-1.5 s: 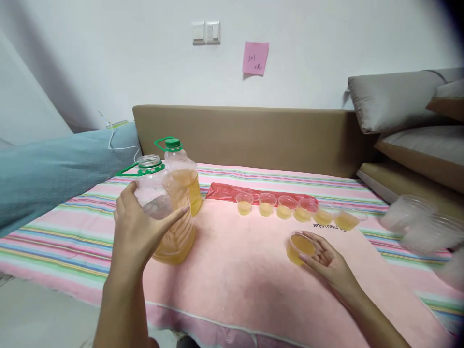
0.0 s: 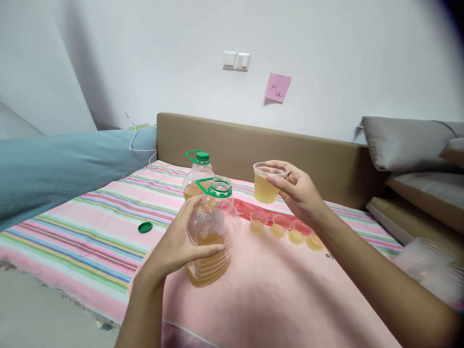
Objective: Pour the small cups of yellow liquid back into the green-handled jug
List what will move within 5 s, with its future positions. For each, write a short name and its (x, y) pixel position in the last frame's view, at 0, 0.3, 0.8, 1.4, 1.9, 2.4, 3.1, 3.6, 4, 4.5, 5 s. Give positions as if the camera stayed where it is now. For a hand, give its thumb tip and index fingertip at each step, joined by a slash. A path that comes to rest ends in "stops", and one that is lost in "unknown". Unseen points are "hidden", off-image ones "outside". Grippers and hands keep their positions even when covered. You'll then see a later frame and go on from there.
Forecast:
small clear plastic cup: (268, 183) (252, 179) (237, 180) (239, 180) (239, 177) (237, 175) (235, 174) (235, 174) (236, 173) stops
right hand: (266, 176)/(267, 166) (247, 175)/(250, 164) (230, 183)/(235, 165) (233, 187)/(236, 165) (233, 187)/(234, 164) (232, 188)/(232, 163) (231, 189)/(230, 163) (233, 189)/(231, 163) (233, 190)/(229, 162) stops

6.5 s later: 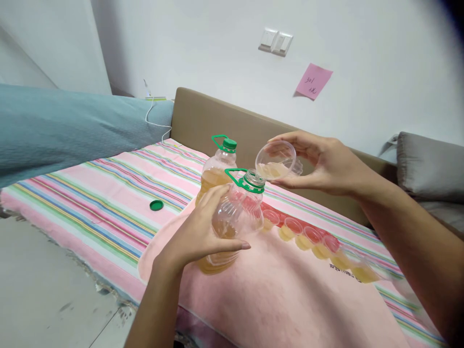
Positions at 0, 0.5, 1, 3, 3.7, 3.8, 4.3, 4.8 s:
uncapped green-handled plastic jug: (233, 222) (233, 224) (233, 223) (228, 225) (228, 224) (228, 224) (218, 220) (191, 205)
small clear plastic cup: (278, 162) (277, 161) (278, 159) (254, 157) (264, 158) (273, 156) (312, 163) (463, 283)
left hand: (253, 245)/(234, 187) (252, 245)/(234, 187) (250, 245)/(232, 188) (248, 242)/(231, 187) (248, 241)/(231, 189) (248, 242)/(231, 189) (239, 237)/(219, 177) unknown
right hand: (274, 186)/(266, 151) (272, 186)/(262, 150) (269, 183)/(258, 151) (258, 173)/(248, 158) (264, 178)/(249, 157) (265, 177)/(251, 151) (305, 166)/(306, 146) (444, 267)/(461, 263)

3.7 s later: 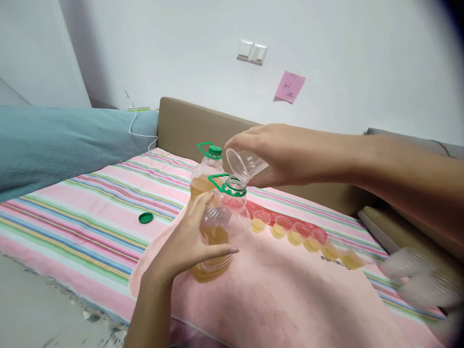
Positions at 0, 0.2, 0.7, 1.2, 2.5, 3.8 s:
uncapped green-handled plastic jug: (221, 230) (221, 229) (211, 227) (183, 215) stops
small clear plastic cup: (245, 164) (252, 162) (289, 165) (431, 259) (367, 235) (359, 231)
left hand: (237, 245)/(219, 195) (238, 246)/(219, 195) (229, 241)/(206, 185) unknown
right hand: (247, 183)/(231, 164) (247, 182)/(232, 158) (282, 168)/(283, 150) (413, 246)/(428, 241) (369, 243)/(389, 225) (396, 236)/(384, 224)

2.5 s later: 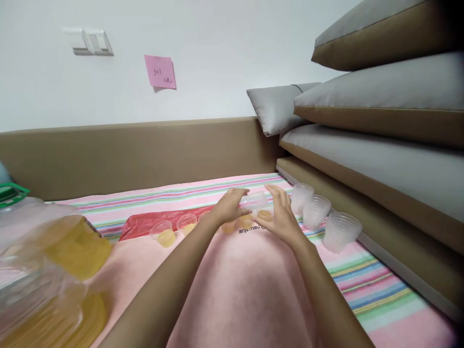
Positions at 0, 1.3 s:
right hand: (257, 211)/(263, 188) (264, 197)/(262, 187)

